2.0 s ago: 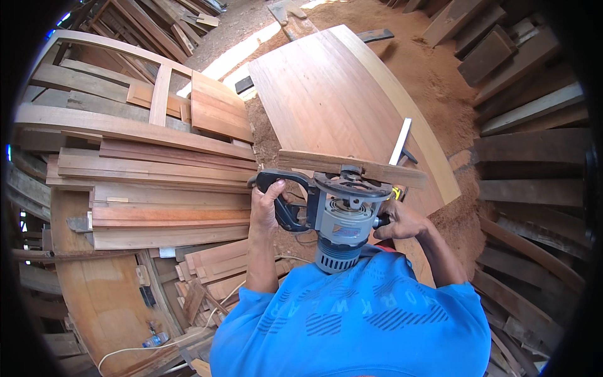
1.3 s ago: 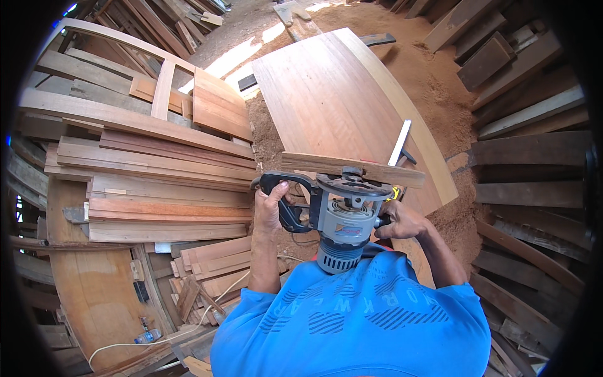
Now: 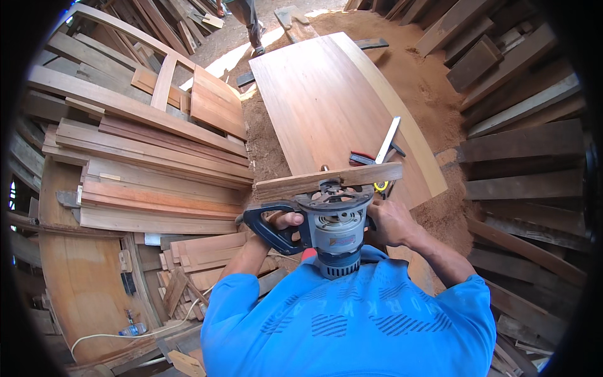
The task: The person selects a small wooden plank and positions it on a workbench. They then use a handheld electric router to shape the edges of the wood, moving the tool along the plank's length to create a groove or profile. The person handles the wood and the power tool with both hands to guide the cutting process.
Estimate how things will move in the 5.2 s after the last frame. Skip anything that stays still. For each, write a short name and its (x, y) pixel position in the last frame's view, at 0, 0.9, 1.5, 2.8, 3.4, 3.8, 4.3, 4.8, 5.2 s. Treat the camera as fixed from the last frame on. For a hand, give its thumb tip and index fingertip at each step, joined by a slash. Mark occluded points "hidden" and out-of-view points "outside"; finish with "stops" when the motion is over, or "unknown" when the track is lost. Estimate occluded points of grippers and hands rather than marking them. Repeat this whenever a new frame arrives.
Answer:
grey and blue electric router with wooden fence: (334, 221) (367, 273) (346, 271) (291, 315) (403, 279) (423, 287) (418, 293) (408, 292) (424, 292)
left hand: (294, 202)/(303, 191) (333, 270)/(338, 245) (318, 286)/(320, 255) (273, 341)/(256, 316) (397, 299)/(403, 269) (407, 290)/(405, 292) (411, 264)/(410, 272) (391, 263)/(387, 269) (428, 274)/(432, 263)
right hand: (369, 232)/(371, 216) (412, 272)/(401, 248) (378, 248)/(365, 246) (302, 282)/(302, 281) (429, 260)/(422, 259) (443, 287)/(435, 276) (442, 298)/(434, 291) (429, 305)/(424, 298) (426, 304)/(422, 301)

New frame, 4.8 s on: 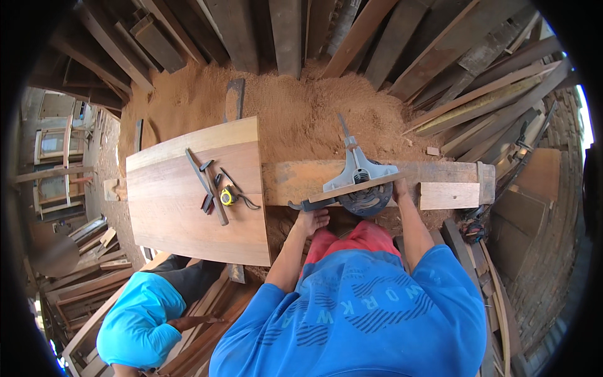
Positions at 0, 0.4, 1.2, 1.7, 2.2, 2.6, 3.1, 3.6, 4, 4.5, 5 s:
grey and blue electric router with wooden fence: (363, 190) (361, 181) (357, 183) (366, 184) (367, 183) (368, 184) (368, 185) (366, 186) (368, 184) (367, 181) (378, 183)
left hand: (317, 201)/(325, 205) (313, 195)/(307, 180) (337, 182)/(324, 168) (342, 178)/(330, 178) (345, 175)/(333, 178) (346, 172)/(335, 175) (350, 175)/(340, 179) (347, 176)/(335, 180) (346, 175)/(334, 177) (347, 178)/(339, 171) (261, 186)/(252, 174)
right hand: (391, 169)/(384, 168) (391, 169)/(388, 169) (431, 203)/(424, 205) (435, 196)/(431, 198) (431, 186)/(430, 193) (427, 179)/(434, 179) (431, 177)/(441, 168) (421, 189)/(436, 171) (423, 171)/(435, 161) (395, 149)/(403, 140) (401, 155)/(407, 153)

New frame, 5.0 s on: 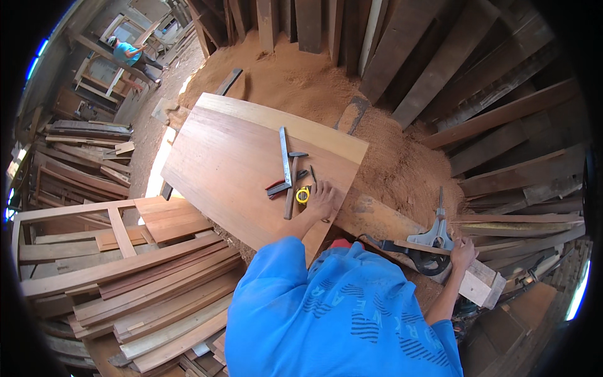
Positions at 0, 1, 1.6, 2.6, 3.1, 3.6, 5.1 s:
grey and blue electric router with wooden fence: (430, 253) (429, 253) (428, 249) (428, 252) (429, 256) (429, 257) (422, 241)
left hand: (333, 202)/(330, 188) (324, 236)/(320, 216) (398, 206)/(406, 188) (446, 249)/(449, 235) (445, 257)/(449, 237) (440, 259)/(447, 238) (441, 243)/(450, 228)
right hand: (458, 240)/(462, 240) (459, 240)/(460, 239) (453, 246)/(463, 249) (382, 305)/(382, 305) (397, 281)/(397, 281) (385, 279)/(384, 279) (351, 246)/(365, 245)

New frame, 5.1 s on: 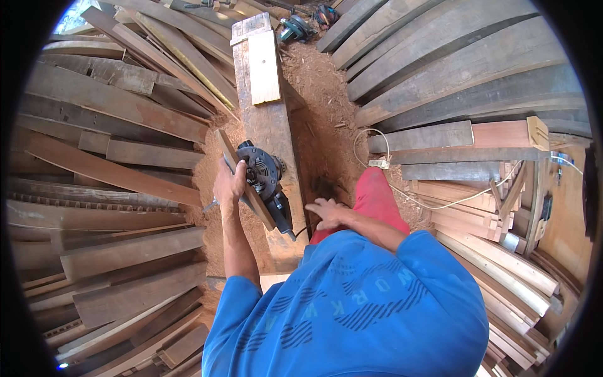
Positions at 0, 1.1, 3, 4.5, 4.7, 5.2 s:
grey and blue electric router with wooden fence: (259, 179) (261, 172) (256, 170) (255, 174) (261, 171) (271, 155)
black router power cord: (301, 231) (293, 241) (460, 167) (390, 197) (345, 106) (345, 106)
left hand: (243, 163)/(226, 159) (248, 158)/(230, 157) (237, 159)/(222, 158) (241, 161)/(226, 159) (242, 167)/(229, 164) (247, 172)/(242, 159)
right hand: (318, 228)/(310, 210) (308, 240)/(303, 235) unknown

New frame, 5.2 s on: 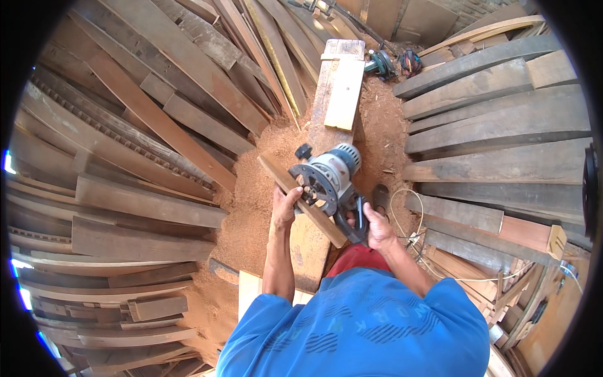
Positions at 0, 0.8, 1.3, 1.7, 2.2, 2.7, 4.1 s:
grey and blue electric router with wooden fence: (325, 181) (420, 112) (419, 130) (411, 127) (404, 120) (405, 108) (367, 142)
left hand: (299, 188)/(297, 174) (327, 164)/(322, 160) (338, 215)/(322, 203) (338, 216)/(322, 203) (330, 199)/(319, 196) (336, 120)/(326, 110) (340, 108)/(338, 105)
right hand: (367, 203)/(354, 207) (417, 133)/(419, 128) (428, 124)/(427, 128) (416, 122)/(416, 128) (407, 123)/(407, 126) (408, 137)/(410, 131) (349, 181)/(355, 178)

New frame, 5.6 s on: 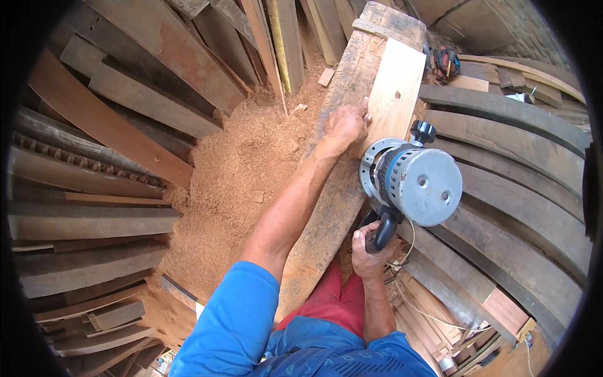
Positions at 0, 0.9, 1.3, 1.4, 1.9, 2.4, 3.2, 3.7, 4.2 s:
grey and blue electric router with wooden fence: (410, 181) (413, 169) (412, 163) (410, 170) (428, 216) (426, 228) (428, 215) (422, 209) (424, 207)
left hand: (368, 116)/(365, 112) (367, 115)/(363, 113) (367, 116)/(364, 110) (368, 116)/(365, 109) (363, 117)/(355, 103) (388, 155)/(380, 148) (376, 141)/(378, 114) (383, 162)/(370, 123) (375, 165)/(365, 123)
right hand: (359, 232)/(366, 229) (362, 223)/(373, 216) (363, 219)/(374, 212) (361, 226)/(372, 217) (408, 271)/(415, 253) (417, 262)/(419, 252) (423, 249)/(424, 239) (421, 244)/(421, 234) (423, 240)/(423, 231)

